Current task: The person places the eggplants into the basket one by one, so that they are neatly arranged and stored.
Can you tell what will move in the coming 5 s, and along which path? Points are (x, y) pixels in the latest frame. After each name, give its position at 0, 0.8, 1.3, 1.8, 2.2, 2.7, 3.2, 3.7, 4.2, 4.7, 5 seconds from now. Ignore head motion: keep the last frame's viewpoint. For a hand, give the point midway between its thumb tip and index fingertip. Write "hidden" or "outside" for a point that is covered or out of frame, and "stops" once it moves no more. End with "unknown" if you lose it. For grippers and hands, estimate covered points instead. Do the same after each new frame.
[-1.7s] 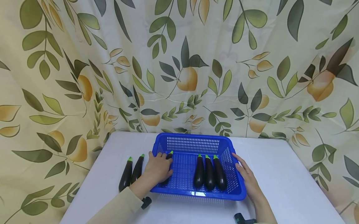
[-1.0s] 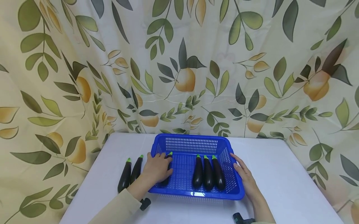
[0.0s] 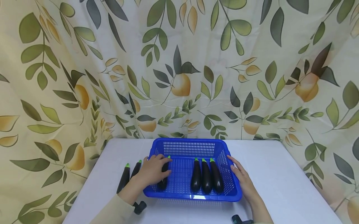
left hand: (178, 165) (170, 159) (163, 156) (156, 155) (149, 157) (144, 162) (138, 167) (135, 172) stops

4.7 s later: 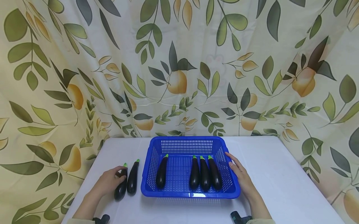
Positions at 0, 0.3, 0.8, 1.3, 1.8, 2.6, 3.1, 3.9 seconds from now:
dark purple eggplant with green stem: (121, 182) (120, 181) (120, 179) (121, 175) (122, 172) (126, 167) (131, 163) (139, 160)
left hand: (133, 173) (132, 172) (132, 169) (133, 166) (134, 162) (139, 158) (143, 154) (152, 151)

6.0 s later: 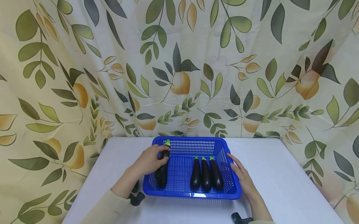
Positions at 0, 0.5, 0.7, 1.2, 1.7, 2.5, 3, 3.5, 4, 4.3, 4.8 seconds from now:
dark purple eggplant with green stem: (163, 161) (167, 162) (169, 163) (172, 166) (174, 168) (175, 171) (173, 172) stops
left hand: (176, 154) (180, 157) (182, 157) (184, 160) (186, 163) (187, 166) (185, 166) stops

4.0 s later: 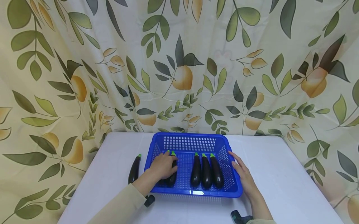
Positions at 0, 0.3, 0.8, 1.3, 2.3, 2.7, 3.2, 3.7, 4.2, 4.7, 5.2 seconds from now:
left hand: (184, 163) (184, 162) (184, 162) (183, 162) (179, 159) (174, 155) (164, 151) (155, 148) (148, 150) (146, 155) (145, 160)

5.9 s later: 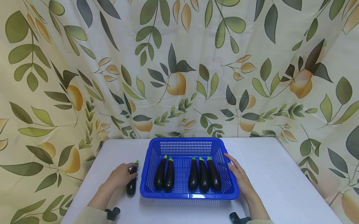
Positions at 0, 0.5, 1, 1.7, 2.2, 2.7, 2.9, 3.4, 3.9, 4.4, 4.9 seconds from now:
dark purple eggplant with green stem: (132, 179) (132, 179) (131, 177) (131, 172) (132, 170) (132, 167) (133, 166) (136, 162) (141, 160) (146, 159) (150, 160)
left hand: (143, 170) (144, 170) (143, 168) (143, 164) (144, 161) (145, 158) (145, 158) (148, 153) (153, 151) (158, 151) (163, 152)

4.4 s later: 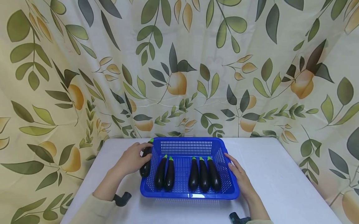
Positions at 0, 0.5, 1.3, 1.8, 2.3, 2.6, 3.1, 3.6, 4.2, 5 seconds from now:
dark purple eggplant with green stem: (146, 159) (150, 159) (157, 161) (161, 162) (165, 163) (167, 164) (171, 166) (175, 167) (178, 168) (181, 171)
left hand: (159, 150) (163, 151) (170, 153) (174, 153) (178, 155) (180, 156) (184, 159) (187, 161) (190, 162) (194, 166)

